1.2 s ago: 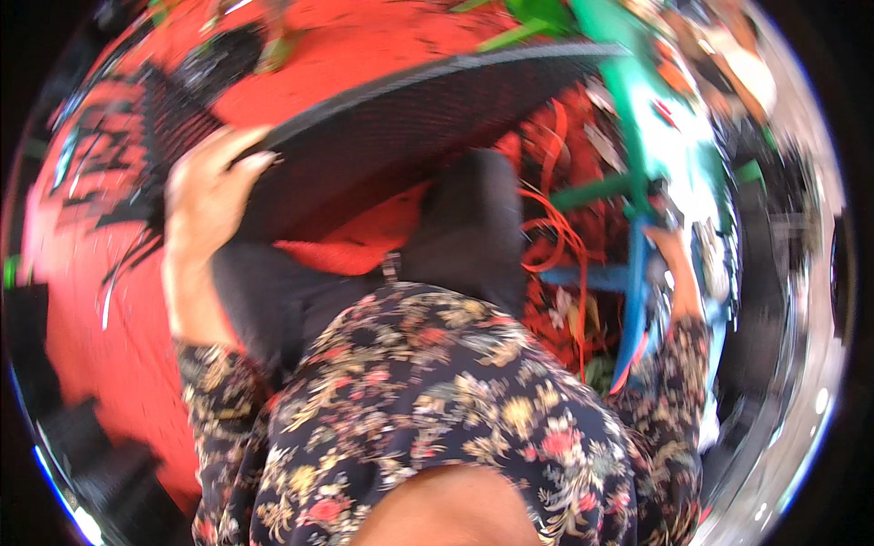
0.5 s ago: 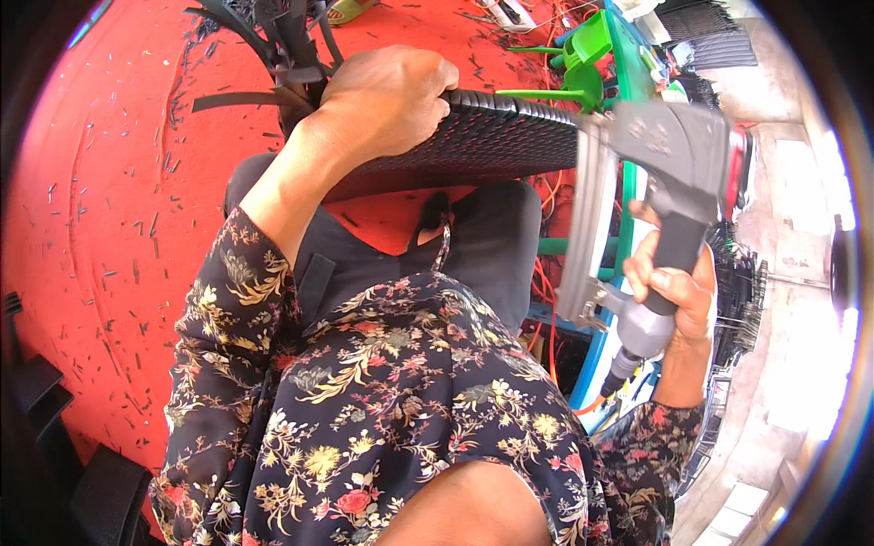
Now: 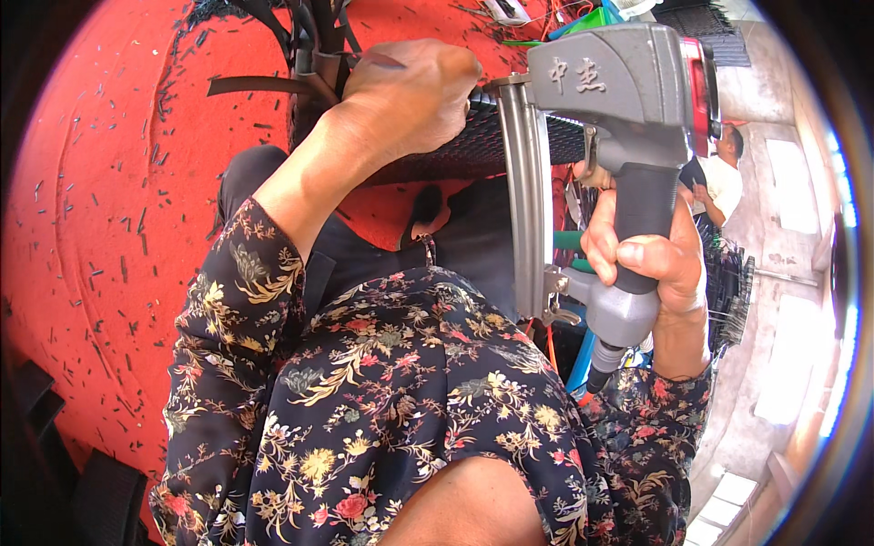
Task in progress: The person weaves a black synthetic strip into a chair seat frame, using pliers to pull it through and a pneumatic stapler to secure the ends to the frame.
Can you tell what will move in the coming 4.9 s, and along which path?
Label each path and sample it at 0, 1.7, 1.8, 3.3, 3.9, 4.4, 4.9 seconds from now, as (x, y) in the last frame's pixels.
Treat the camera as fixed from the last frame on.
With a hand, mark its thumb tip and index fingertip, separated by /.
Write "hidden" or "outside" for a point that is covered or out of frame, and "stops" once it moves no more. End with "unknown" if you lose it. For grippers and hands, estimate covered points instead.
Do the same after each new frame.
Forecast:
black woven chair frame: (457, 139) (448, 122) (457, 125) (415, 106) (419, 116) (461, 112) (419, 91)
gray pneumatic stapler: (625, 171) (609, 313) (608, 314) (629, 294) stops
wooden-handled hammer: hidden hidden hidden (543, 105) (511, 86) (624, 357) (598, 407)
left hand: (452, 100)/(459, 80) (388, 82)/(364, 79) (382, 80)/(358, 78) (407, 3)/outside (416, 15)/outside outside outside
right hand: (629, 245)/(596, 202) (596, 312)/(618, 314) (595, 312)/(617, 313) (556, 139)/(563, 83) (528, 101)/(535, 45) (642, 329)/(653, 322) (611, 385)/(620, 387)

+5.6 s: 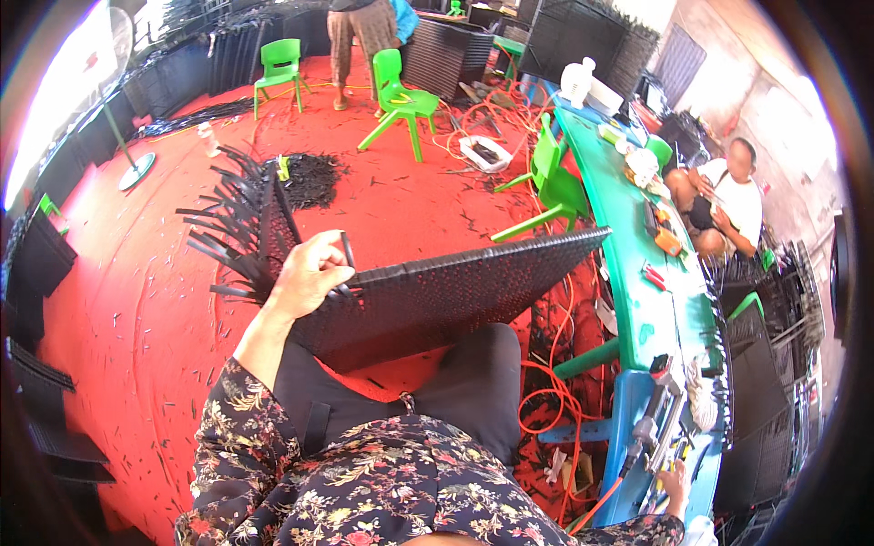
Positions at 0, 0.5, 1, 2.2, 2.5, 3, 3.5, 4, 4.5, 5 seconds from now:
black woven chair frame: (430, 298) (396, 305) (375, 310) (379, 305) (389, 305) (444, 281) (458, 278) (467, 275) (460, 281) (461, 279)
yellow-handled cutting pliers: (666, 471) (680, 378) (385, 273) (689, 393) (683, 419) (660, 484) stops
left hand: (350, 271)/(343, 235) (352, 257)/(347, 258) (354, 255)/(353, 256) (350, 266)/(358, 239) (350, 272)/(362, 241) (349, 272)/(351, 224) (374, 291)/(351, 226) (379, 296)/(354, 247) (403, 348)/(405, 322) (350, 251)/(349, 240)
right hand: (657, 478)/(679, 462) (692, 397)/(704, 382) (439, 292)/(441, 249) (687, 404)/(707, 402) (662, 380)/(672, 367) (355, 295)/(355, 266) (355, 292)/(354, 269) (350, 288)/(354, 267) (351, 281)/(363, 271) (355, 270)/(366, 264)

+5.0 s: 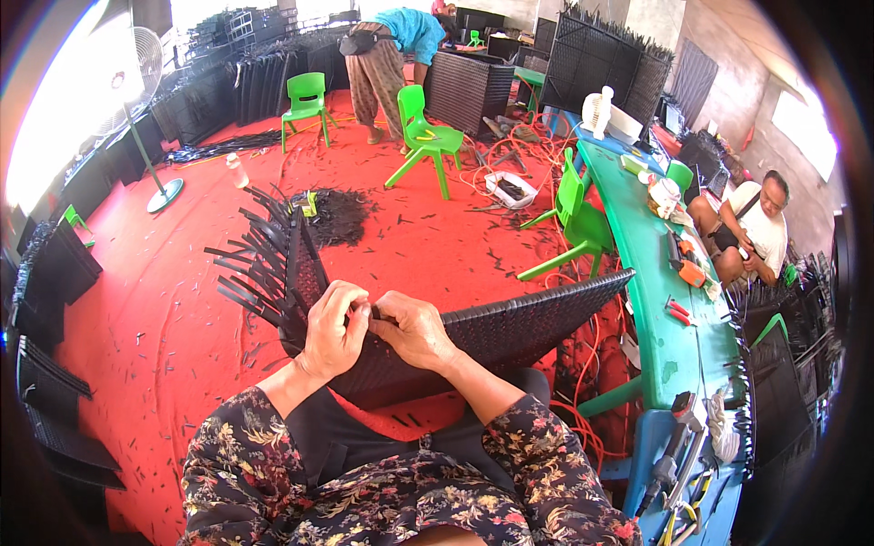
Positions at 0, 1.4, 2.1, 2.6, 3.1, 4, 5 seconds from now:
black woven chair frame: (471, 334) (418, 364) (417, 354) (426, 356) (419, 356) (413, 360) (411, 362)
black synthetic strip: hidden (398, 270) (391, 296) (388, 307) (386, 304) (400, 308) (394, 316)
left hand: (365, 309)/(364, 300) (398, 344)/(387, 333) (390, 349)/(397, 333) (389, 350)/(399, 334) (383, 349)/(393, 333) (387, 349)/(396, 332) (378, 354)/(393, 330)
right hand: (371, 325)/(382, 319) (390, 294)/(404, 312) (396, 305)/(410, 308) (410, 321)/(384, 303) (402, 311)/(370, 269) (400, 296)/(392, 293) (390, 319)/(381, 314)

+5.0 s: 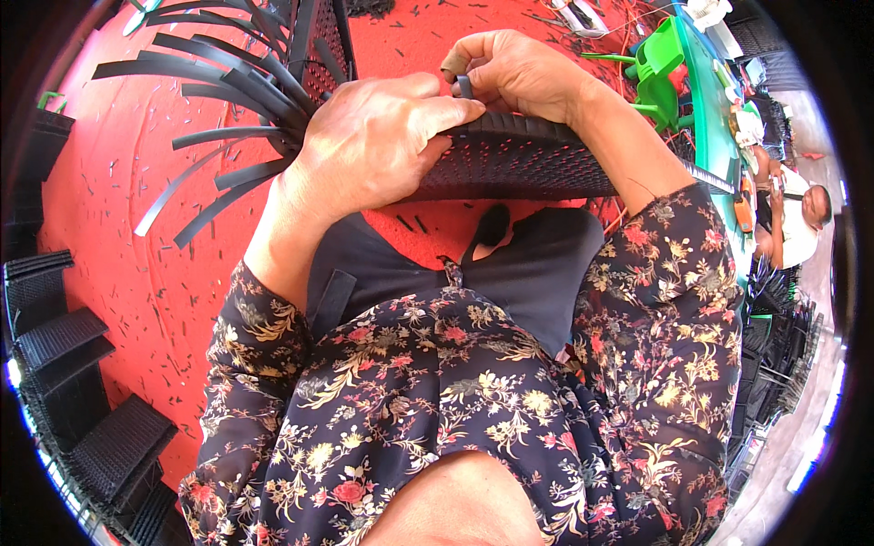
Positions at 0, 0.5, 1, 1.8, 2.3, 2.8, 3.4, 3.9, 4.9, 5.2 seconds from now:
black woven chair frame: (492, 161) (502, 156) (494, 157) (491, 157) (462, 163) (484, 164) (484, 174) (497, 173) (519, 179) (528, 147)
gray pneumatic stapler: hidden hidden hidden hidden (698, 367) (698, 367) (698, 367) (698, 367) (698, 367) (674, 363)
black synthetic strip: (464, 87) (461, 93) (457, 88) (461, 96) (465, 104) (482, 82) (475, 117) (485, 87) hidden hidden
left hand: (436, 136)/(475, 104) (431, 141)/(472, 103) (433, 135)/(473, 99) (436, 127)/(468, 96) (439, 112)/(458, 89) (455, 122)/(443, 100) (470, 132)/(447, 110) (474, 139)/(449, 114) (429, 96)/(429, 81) (386, 88)/(384, 72)
right hand: (458, 89)/(443, 80) (460, 105)/(439, 96) (462, 101)/(436, 95) (468, 85)/(434, 67) (474, 118)/(478, 111) (502, 37)/(509, 37) (491, 119)/(479, 107) (474, 108)/(467, 99) (550, 119)/(568, 94) (677, 322)/(701, 330)

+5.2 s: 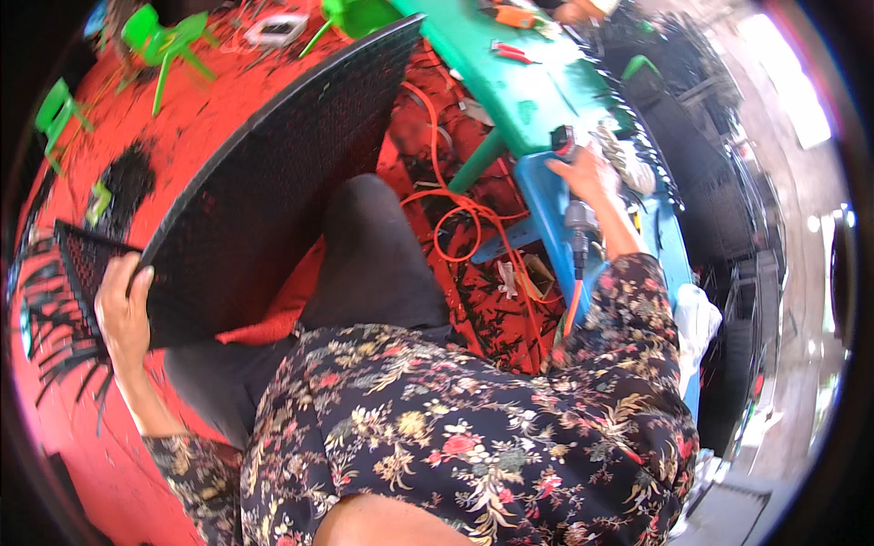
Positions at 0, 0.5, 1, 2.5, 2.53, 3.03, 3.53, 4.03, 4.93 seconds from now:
black woven chair frame: (266, 191) (211, 249) (225, 242) (239, 233) (239, 232) (249, 220) (256, 193) (212, 247) (194, 279)
gray pneumatic stapler: (580, 198) (589, 177) (141, 300) (253, 216) (294, 194) (585, 177) (539, 155) stops
wooden-handled hammer: hidden hidden hidden hidden hidden hidden (626, 225) (652, 266) (152, 280)
left hand: (144, 267)/(137, 257) (163, 267)/(152, 247) (188, 235)/(180, 222) (203, 236)/(193, 227) (203, 237)/(194, 227) (192, 238)/(178, 228) (124, 300)/(121, 294) (165, 282)/(149, 268) (152, 268)/(122, 242)
right hand: (553, 164)/(582, 146) (579, 171)/(582, 176) (297, 253)/(282, 181) (407, 153)/(396, 140) (430, 146)/(422, 134) (558, 163)/(564, 159) (616, 205)/(631, 207) (638, 230)/(647, 220) (205, 255)/(167, 229)

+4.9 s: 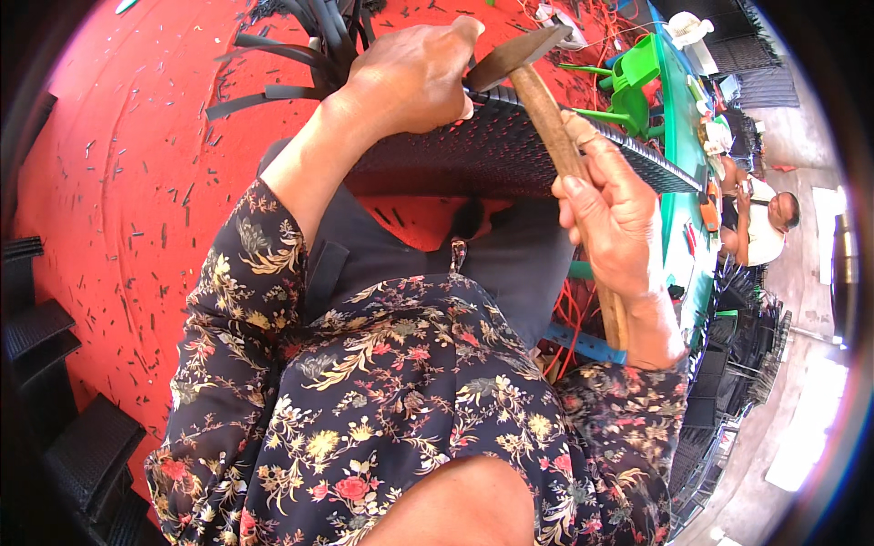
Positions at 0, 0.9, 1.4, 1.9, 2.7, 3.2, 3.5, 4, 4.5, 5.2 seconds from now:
black woven chair frame: (471, 150) (505, 156) (486, 133) (463, 126) (432, 127) (431, 117) (444, 113) (509, 123) (509, 123) (477, 152)
wooden-handled hammer: (560, 147) (663, 407) (605, 456) hidden hidden hidden hidden hidden hidden hidden
yellow-handled cutting pliers: (614, 430) (614, 430) (614, 430) (615, 436) (527, 101) (509, 82) (531, 81) (668, 372) hidden hidden
black synthetic strip: hidden hidden (372, 19) (404, 30) (430, 56) (438, 56) (443, 51) hidden hidden hidden
left hand: (452, 92)/(461, 44) (432, 85)/(449, 23) (363, 30)/(378, 5) (394, 47)/(406, 23) (419, 53)/(422, 50) (435, 52)/(440, 45) (430, 35)/(431, 36) (450, 111)/(460, 115) (509, 215)/(540, 196) (454, 133)/(448, 125)
right hand: (567, 182)/(561, 124) (675, 387)/(686, 381) (623, 437)/(631, 445) (614, 428)/(623, 429) (541, 145)/(555, 88) (544, 117)/(531, 65) (551, 118)/(551, 77) (661, 383)/(660, 387) (679, 354)/(679, 363) (467, 69)/(468, 63)

